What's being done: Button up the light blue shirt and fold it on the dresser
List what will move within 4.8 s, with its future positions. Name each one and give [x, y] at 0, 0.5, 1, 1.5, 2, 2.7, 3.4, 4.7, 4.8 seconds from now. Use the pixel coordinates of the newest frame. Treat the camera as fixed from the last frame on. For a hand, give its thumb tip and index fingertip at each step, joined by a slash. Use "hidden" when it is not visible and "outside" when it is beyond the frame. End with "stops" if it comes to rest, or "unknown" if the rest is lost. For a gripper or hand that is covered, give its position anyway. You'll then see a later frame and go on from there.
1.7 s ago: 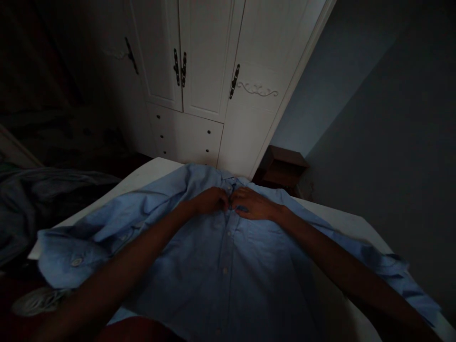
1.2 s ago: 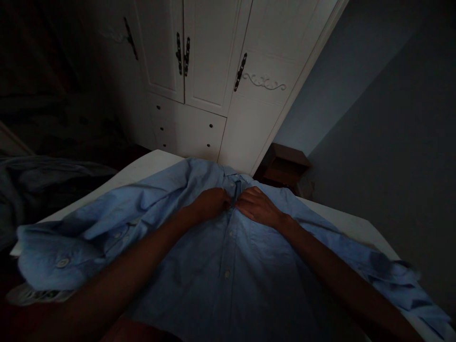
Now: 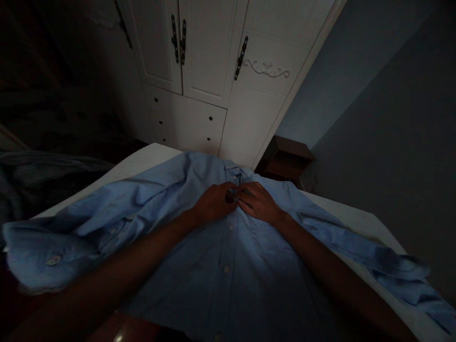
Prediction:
left hand: [235, 204]/[239, 190] [234, 202]/[239, 195] [241, 202]/[241, 195] [236, 203]/[240, 194] [237, 200]/[241, 192] [236, 200]/[241, 189] [235, 199]/[240, 191] [238, 194]/[238, 185] [238, 194]/[237, 186]
right hand: [238, 201]/[234, 199] [242, 197]/[237, 200] [246, 197]/[238, 198] [243, 200]/[236, 198] [245, 198]/[238, 197] [246, 196]/[238, 195] [244, 197]/[241, 193] [241, 201]/[243, 201] [241, 201]/[243, 201]

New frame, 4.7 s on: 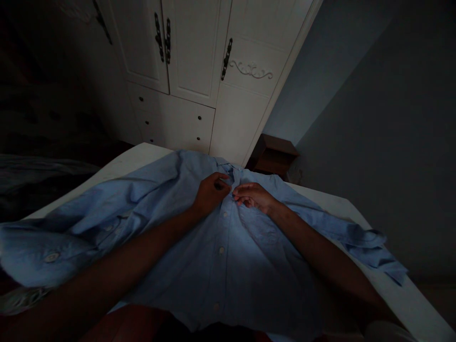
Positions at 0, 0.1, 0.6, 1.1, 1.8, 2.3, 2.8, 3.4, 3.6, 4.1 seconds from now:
light blue button-up shirt: [222, 239] [223, 240] [222, 239] [222, 240] [223, 240] [223, 230] [225, 219] [225, 214] [224, 217] [224, 224]
left hand: [230, 187]/[229, 179] [229, 187]/[228, 180] [228, 189]/[228, 183] [226, 192]/[228, 183] [224, 191]/[221, 179] [221, 165]/[226, 161] [224, 164]/[229, 164] [223, 157]/[226, 154] [225, 166]/[226, 170] [225, 176]/[227, 177]

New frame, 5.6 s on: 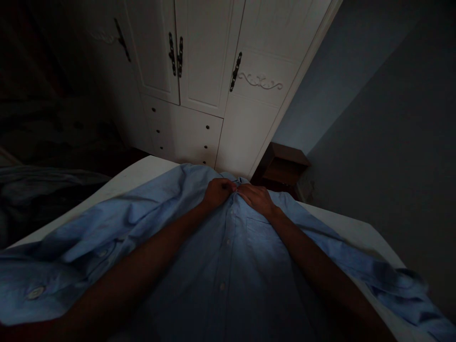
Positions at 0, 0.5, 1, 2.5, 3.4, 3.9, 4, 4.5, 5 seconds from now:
left hand: [234, 188]/[236, 188] [235, 189]/[239, 189] [237, 198]/[242, 188] [236, 195]/[238, 192] stops
right hand: [239, 193]/[235, 192] [241, 194]/[236, 192] [243, 193]/[238, 192] [243, 192]/[237, 191] [249, 191]/[242, 192] [249, 192]/[242, 192] [248, 191]/[241, 191] [246, 196]/[245, 197] [241, 194]/[243, 194]

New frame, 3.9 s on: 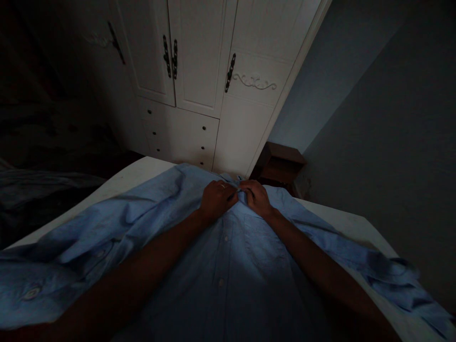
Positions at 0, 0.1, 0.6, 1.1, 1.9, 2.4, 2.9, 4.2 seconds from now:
left hand: [235, 193]/[235, 193] [235, 192]/[235, 193] [235, 191]/[236, 189] [236, 192]/[237, 193] [235, 188]/[235, 191] [226, 181]/[227, 186] [235, 187]/[233, 192] [224, 188]/[213, 176]
right hand: [246, 189]/[239, 190] [244, 189]/[238, 188] [243, 193]/[242, 194] [238, 191]/[240, 192] [238, 193]/[238, 193] [240, 193]/[242, 194] [239, 194]/[240, 195] [253, 200]/[256, 189]

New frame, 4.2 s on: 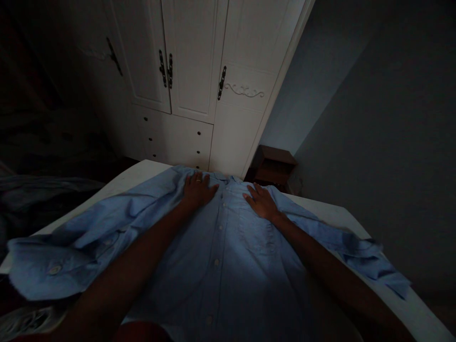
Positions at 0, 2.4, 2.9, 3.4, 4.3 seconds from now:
light blue button-up shirt: [218, 247] [229, 302] [231, 314] [230, 263] [230, 254]
left hand: [218, 185]/[208, 176] outside [136, 337]/[148, 321] [224, 197]/[236, 193] [230, 197]/[233, 194]
right hand: [244, 196]/[248, 187] outside [311, 293]/[302, 288] [242, 198]/[231, 185] [235, 200]/[231, 200]

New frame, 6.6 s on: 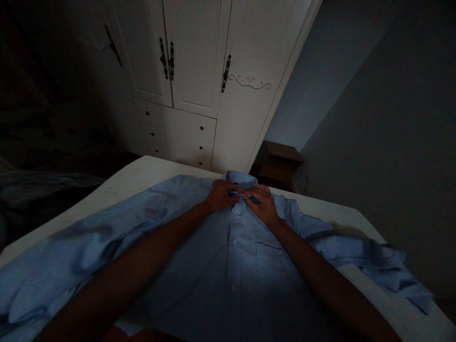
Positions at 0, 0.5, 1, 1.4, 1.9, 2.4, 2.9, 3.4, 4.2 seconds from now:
right hand: [242, 196]/[241, 197] [242, 194]/[242, 194] [243, 196]/[241, 195] [243, 195]/[241, 194] [239, 198]/[235, 200] [240, 194]/[240, 196] [239, 197]/[239, 198] [239, 198]/[236, 188] [241, 195]/[239, 195]

